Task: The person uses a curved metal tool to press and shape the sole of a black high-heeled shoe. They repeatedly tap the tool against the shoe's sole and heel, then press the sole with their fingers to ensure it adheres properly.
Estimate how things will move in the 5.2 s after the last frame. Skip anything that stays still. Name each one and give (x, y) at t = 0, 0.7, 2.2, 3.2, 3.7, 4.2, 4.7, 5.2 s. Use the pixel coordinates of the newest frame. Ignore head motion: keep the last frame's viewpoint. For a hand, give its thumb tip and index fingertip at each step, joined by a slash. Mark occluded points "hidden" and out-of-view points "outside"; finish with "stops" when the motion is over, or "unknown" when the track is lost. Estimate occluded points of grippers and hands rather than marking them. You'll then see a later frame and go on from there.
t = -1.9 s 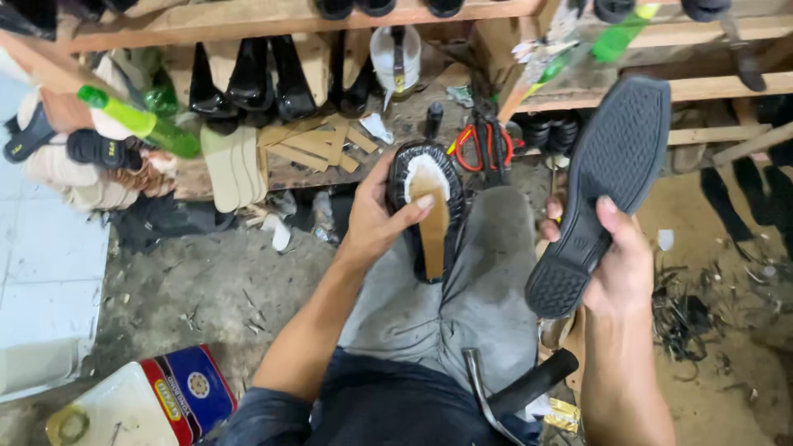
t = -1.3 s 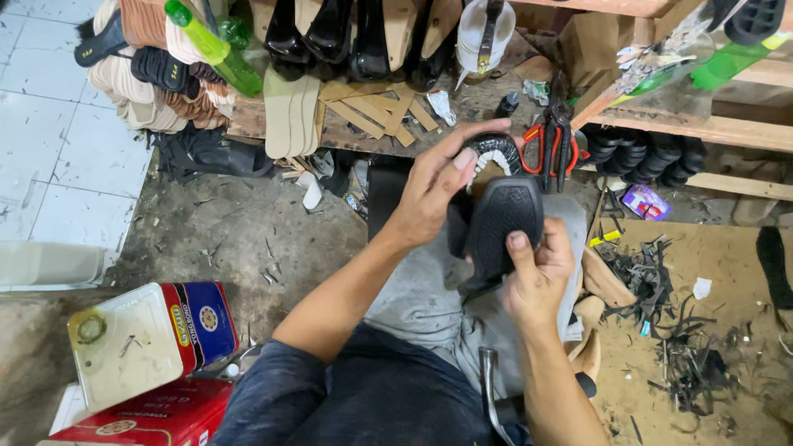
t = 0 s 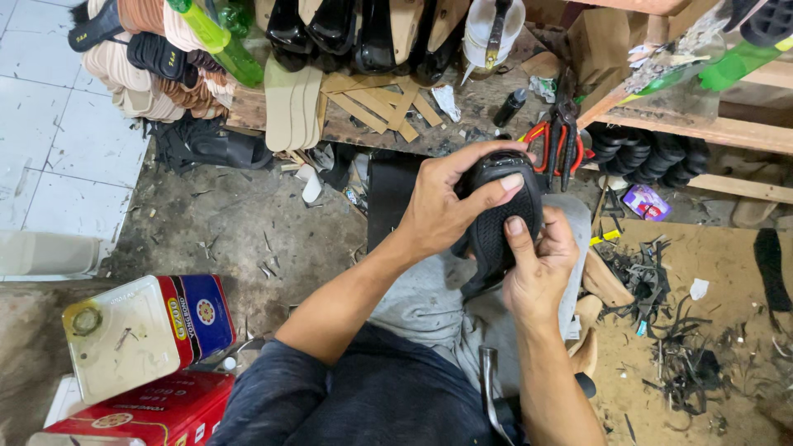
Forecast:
black rubber sole: (501, 223) (447, 171) (442, 152) (472, 333) (470, 351) (472, 363) (486, 337) (477, 316)
glossy black shoe on wooden last: (476, 198) (441, 162) (433, 154) (477, 316) (476, 335) (478, 348) (491, 324) (494, 283)
left hand: (513, 185)/(518, 146) (435, 92)/(446, 72) (427, 121)/(400, 63) (474, 304)/(477, 274) (474, 328)/(473, 295) (479, 339)/(474, 307) (495, 316)/(490, 261) (506, 310)/(526, 248)
right hand: (513, 222)/(521, 214) (457, 187)/(453, 195) (468, 188)/(463, 187) (478, 326)/(520, 300) (484, 344)/(523, 317) (484, 358)/(520, 333) (496, 336)/(575, 269) (480, 326)/(592, 268)

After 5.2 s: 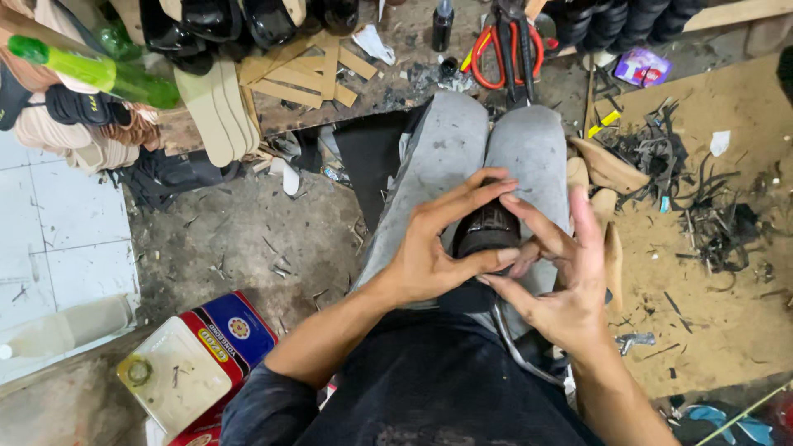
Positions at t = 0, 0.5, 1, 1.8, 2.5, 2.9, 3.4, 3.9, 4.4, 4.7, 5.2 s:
black rubber sole: (477, 275) (501, 205) (471, 184) (464, 174) (478, 157) (502, 163) (507, 177) (517, 188) (489, 193) (490, 194) (514, 155)
glossy black shoe on wooden last: (486, 235) (503, 170) (474, 154) (465, 149) (475, 136) (491, 141) (494, 151) (473, 162) (469, 173) (468, 173) (503, 135)
left hand: (506, 259)/(509, 187) (507, 223)/(517, 156) (469, 197)/(471, 144) (448, 174)/(437, 134) (463, 162)/(444, 125) (494, 175)/(496, 121) (498, 174)/(496, 132) (517, 187)/(530, 147) (516, 198)/(524, 160) (516, 199)/(522, 161) (522, 171)/(525, 109)
right hand: (486, 280)/(584, 191) (508, 206)/(536, 192) (471, 198)/(501, 168) (471, 189)/(491, 154) (479, 165)/(504, 130) (514, 171)/(534, 154) (522, 181)/(545, 152) (539, 189)/(558, 173) (523, 197)/(537, 164) (532, 196)/(537, 168) (552, 161)/(590, 108)

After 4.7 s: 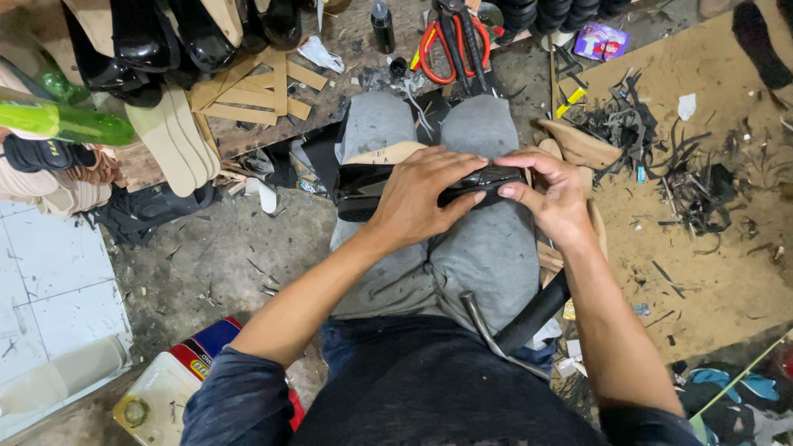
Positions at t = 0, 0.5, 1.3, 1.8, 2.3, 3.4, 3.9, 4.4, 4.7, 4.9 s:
black rubber sole: (456, 196) (466, 157) (434, 182) (417, 182) (427, 177) (446, 174) (475, 175) (479, 180) (474, 173) (473, 171)
glossy black shoe on wooden last: (431, 177) (453, 139) (438, 160) (423, 159) (426, 156) (445, 151) (465, 149) (467, 154) (464, 150) (463, 149)
left hand: (480, 197)/(481, 160) (477, 172)/(468, 112) (458, 190)/(451, 140) (426, 197)/(416, 146) (417, 185)/(406, 149) (414, 189)/(398, 147) (463, 190)/(459, 166) (469, 190)/(456, 176) (469, 185)/(454, 167) (472, 184)/(457, 169)
right hand: (498, 191)/(499, 164) (504, 159)/(533, 103) (466, 179)/(480, 164) (440, 187)/(451, 167) (428, 185)/(453, 159) (491, 185)/(507, 130) (506, 187)/(522, 162) (502, 191)/(518, 165) (491, 182)/(507, 130) (490, 198)/(489, 148)

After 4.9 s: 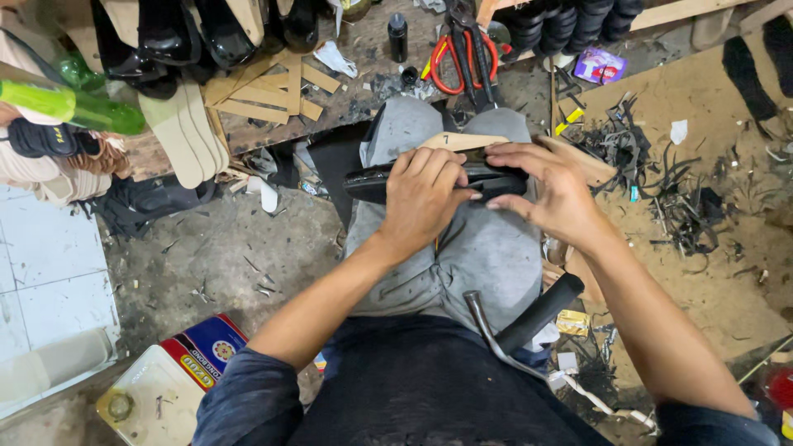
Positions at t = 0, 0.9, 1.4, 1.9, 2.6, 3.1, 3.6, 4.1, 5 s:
black rubber sole: (477, 185) (458, 179) (457, 178) (456, 175) (439, 174) (429, 175) (428, 171) (443, 174) (434, 199)
glossy black shoe on wooden last: (468, 164) (454, 160) (454, 160) (452, 158) (442, 154) (440, 153) (448, 151) (449, 152) (431, 205)
left hand: (475, 198)/(462, 182) (447, 187)/(438, 178) (448, 183)/(439, 172) (453, 177)/(441, 169) (425, 183)/(415, 167) (418, 187)/(402, 139) (425, 186)/(409, 142) (422, 172)/(413, 139) (430, 191)/(420, 160)
right hand: (492, 211)/(494, 164) (472, 182)/(483, 171) (466, 188)/(473, 169) (466, 174)/(480, 164) (452, 175)/(459, 165) (429, 177)/(435, 141) (419, 174)/(423, 143) (456, 175)/(456, 131) (445, 225)/(450, 193)

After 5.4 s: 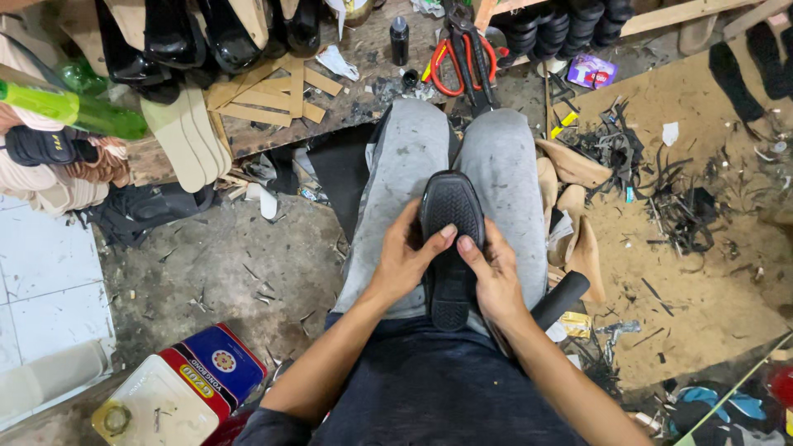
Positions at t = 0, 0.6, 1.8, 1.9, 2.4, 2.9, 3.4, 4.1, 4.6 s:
black rubber sole: (451, 248) (462, 258) (463, 254) (461, 261) (470, 271) (475, 286) (473, 294) stops
glossy black shoe on wooden last: (449, 251) (459, 258) (442, 266) (441, 272) (449, 282) (455, 296) (454, 304) stops
curved metal hammer with black handle: (533, 322) (533, 322) (529, 338) (531, 333) (526, 267) (540, 264) (539, 270) (535, 251) (527, 204)
left hand: (452, 231)/(445, 203) (463, 232)/(457, 201) (443, 188)/(472, 179) (435, 161)/(461, 185) (449, 172)/(475, 206) (452, 191)/(481, 226) (450, 201)/(476, 235) (455, 208)/(481, 243) (453, 200)/(478, 226)
right hand: (462, 238)/(462, 211) (473, 215)/(466, 206) (541, 360)/(518, 333) (531, 338)/(530, 312) (515, 261)/(502, 247) (511, 269)/(501, 255) (510, 271)/(504, 258) (507, 251)/(504, 242) (497, 230)/(487, 216)

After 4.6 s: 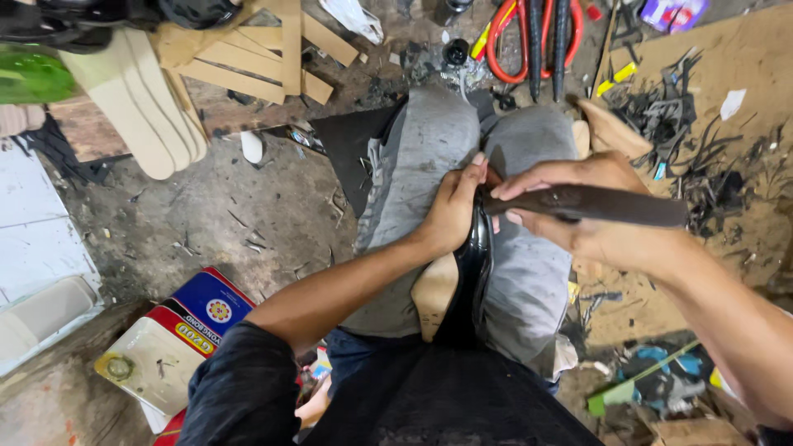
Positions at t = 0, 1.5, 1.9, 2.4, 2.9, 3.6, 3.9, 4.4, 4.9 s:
black rubber sole: (487, 266) (537, 273) (528, 286) (528, 299) (498, 237) (493, 193) (501, 190) (507, 201) (513, 208)
glossy black shoe on wooden last: (463, 279) (483, 213) (478, 212) (478, 215) (476, 229) (461, 181) (470, 178) (476, 186) (482, 194)
curved metal hammer with black handle: (580, 204) (654, 419) (655, 422) outside (595, 357) (591, 362) (593, 354) (583, 342) (587, 343)
left hand: (476, 157)/(499, 189) (596, 211)/(592, 231) (584, 227)/(576, 252) (579, 244)/(578, 263) (465, 211)/(457, 141) (490, 192)/(488, 181) (488, 208)/(473, 189) (496, 229)/(456, 186) (500, 242)/(470, 201)
right hand: (529, 219)/(520, 199) (591, 333)/(602, 308) (581, 329)/(595, 305) (575, 344)/(599, 318) (563, 302)/(569, 268) (556, 321)/(558, 296) (551, 317)/(551, 296) (554, 313)/(550, 291) (559, 315)/(559, 295)

